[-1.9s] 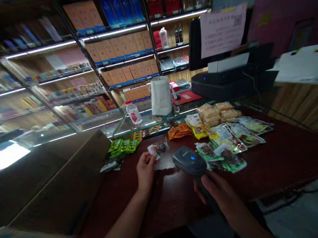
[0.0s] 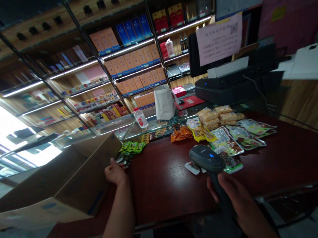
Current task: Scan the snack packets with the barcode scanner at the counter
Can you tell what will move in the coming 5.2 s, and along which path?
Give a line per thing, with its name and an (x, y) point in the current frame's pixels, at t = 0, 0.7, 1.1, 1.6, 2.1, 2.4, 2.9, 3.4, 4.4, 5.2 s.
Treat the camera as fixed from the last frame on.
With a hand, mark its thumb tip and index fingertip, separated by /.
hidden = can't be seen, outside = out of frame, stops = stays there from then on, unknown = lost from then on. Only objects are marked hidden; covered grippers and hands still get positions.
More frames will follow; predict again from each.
dark gray barcode scanner: (210, 163) (250, 151) (246, 151) (218, 154) (193, 163) (193, 164) (193, 168) (199, 171) (206, 164) (236, 153)
clear snack packet with green edge: hidden (201, 148) (194, 144) (168, 153) (165, 150) (164, 150) (164, 150) (158, 149) (131, 162) (133, 161)
left hand: (113, 159)/(117, 165) (202, 145)/(195, 148) (191, 141)/(187, 146) (164, 158)/(162, 155) (161, 156)/(159, 158) (161, 156)/(159, 158) (161, 156)/(159, 157) (154, 156)/(152, 158) (133, 166)/(132, 161) (188, 164)/(185, 161)
right hand: (215, 172)/(208, 184) (261, 160)/(241, 170) (255, 159)/(238, 171) (225, 160)/(218, 175) (198, 169)/(195, 182) (197, 171)/(195, 184) (198, 176)/(197, 189) (205, 179)/(202, 192) (213, 172)/(208, 186) (245, 161)/(227, 164)

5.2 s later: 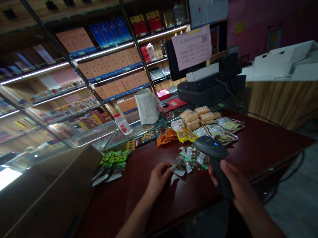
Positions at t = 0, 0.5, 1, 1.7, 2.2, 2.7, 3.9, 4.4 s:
dark gray barcode scanner: (213, 152) (210, 154) (182, 139) (177, 156) (178, 159) (178, 160) (178, 144) (183, 129)
clear snack packet with green edge: (179, 169) (174, 160) (145, 153) (147, 149) (148, 151) (148, 150) (107, 171) hidden
left hand: (174, 168)/(171, 166) (175, 166)/(170, 165) (147, 160)/(143, 158) (149, 160)/(148, 163) (149, 161)/(149, 162) (149, 161)/(149, 161) (105, 173)/(105, 183) (186, 164)/(186, 164)
right hand: (220, 159)/(207, 164) (215, 160)/(209, 173) (189, 146)/(185, 156) (183, 160)/(180, 161) (184, 159)/(180, 162) (184, 161)/(181, 162) (184, 145)/(181, 153) (190, 130)/(186, 137)

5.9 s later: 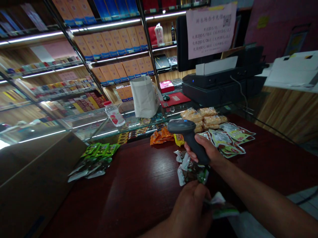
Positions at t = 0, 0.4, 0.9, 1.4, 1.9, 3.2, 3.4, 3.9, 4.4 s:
dark gray barcode scanner: (186, 131) (180, 138) (171, 151) (171, 154) (171, 153) (169, 153) (170, 151) (173, 147) (176, 141)
clear snack packet with green edge: (221, 207) (152, 160) (140, 153) (140, 153) (108, 162) (91, 170) stops
left hand: (206, 213)/(210, 200) (155, 166)/(151, 161) (141, 159)/(140, 159) (142, 160)/(139, 159) (112, 169)/(113, 161) (97, 169)/(100, 163) (98, 169)/(102, 163) (118, 167)/(119, 163) (188, 189)/(186, 167)
right hand: (195, 136)/(188, 146) (188, 143)/(182, 149) (178, 156)/(176, 163) (178, 159)/(175, 167) (176, 159)/(175, 168) (176, 160)/(176, 166) (178, 159)/(176, 165) (180, 153)/(179, 159) (183, 147)/(178, 151)

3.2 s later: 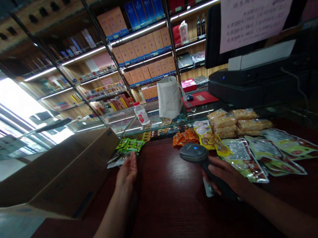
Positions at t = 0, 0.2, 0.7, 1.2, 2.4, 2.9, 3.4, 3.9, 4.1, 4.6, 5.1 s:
dark gray barcode scanner: (197, 156) (199, 154) (202, 150) (206, 144) (200, 148) (202, 146) (204, 145) (201, 147) (200, 152) stops
clear snack packet with green edge: hidden hidden hidden (214, 182) (189, 158) (192, 160) (182, 167) (166, 146) (166, 145) (167, 145) (157, 148)
left hand: (128, 159)/(131, 154) (129, 159)/(131, 154) (145, 160)/(146, 157) (217, 199)/(215, 174) (179, 162)/(180, 164) (190, 162)/(187, 155) (181, 168)/(176, 165) (165, 154)/(164, 156) (166, 155)/(165, 156) (166, 155)/(167, 156) (159, 155)/(157, 156)
right hand: (206, 165)/(205, 171) (208, 165)/(205, 170) (211, 159)/(209, 165) (216, 152)/(208, 156) (208, 156)/(204, 162) (209, 154)/(206, 159) (211, 153)/(205, 155) (208, 154)/(206, 161) (208, 159)/(204, 165) stops

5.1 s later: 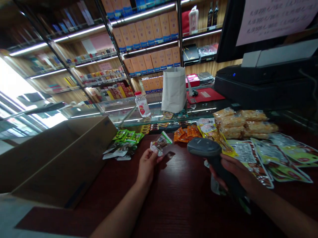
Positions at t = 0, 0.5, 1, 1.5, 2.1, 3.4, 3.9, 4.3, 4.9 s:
dark gray barcode scanner: (208, 151) (209, 151) (214, 147) (219, 144) (217, 145) (235, 132) (223, 137) (207, 149) (203, 153)
clear snack packet with green edge: (161, 143) (109, 173) (104, 174) (105, 173) (100, 151) (109, 148) stops
clear snack packet with green edge: (217, 186) (217, 186) (217, 186) (217, 186) (217, 186) (229, 186) (184, 157) (171, 149) (168, 147)
left hand: (159, 149)/(157, 151) (105, 185)/(104, 179) (103, 183)/(104, 174) (100, 185)/(102, 176) (95, 163)/(92, 157) (218, 181)/(209, 178) (180, 159)/(171, 159) (166, 152)/(160, 152) (164, 150)/(156, 154)
right hand: (218, 159)/(210, 165) (220, 160)/(209, 160) (223, 156)/(210, 155) (229, 152)/(219, 158) (228, 154)/(216, 154) (247, 139)/(235, 152) (234, 146)/(225, 154) (217, 158)/(211, 164) (214, 162)/(209, 168)

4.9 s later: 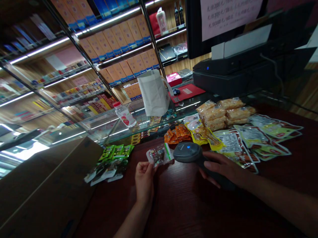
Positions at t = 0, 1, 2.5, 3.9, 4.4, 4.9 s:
dark gray barcode scanner: (191, 155) (192, 156) (204, 140) (200, 142) (196, 146) (192, 156)
clear snack packet with green edge: (159, 155) (113, 158) (105, 180) hidden hidden hidden
clear snack packet with green edge: (211, 162) (211, 162) (211, 162) (175, 165) (163, 158) (163, 158)
left hand: (154, 161)/(148, 166) (110, 165)/(105, 171) (102, 171)/(103, 178) (172, 169)/(165, 162) (164, 165)/(161, 167) (163, 165)/(160, 167)
right hand: (203, 164)/(200, 169) (203, 164)/(202, 171) (218, 147)/(209, 154) (211, 147)/(200, 150) (206, 154)/(200, 157) (203, 165)/(199, 170)

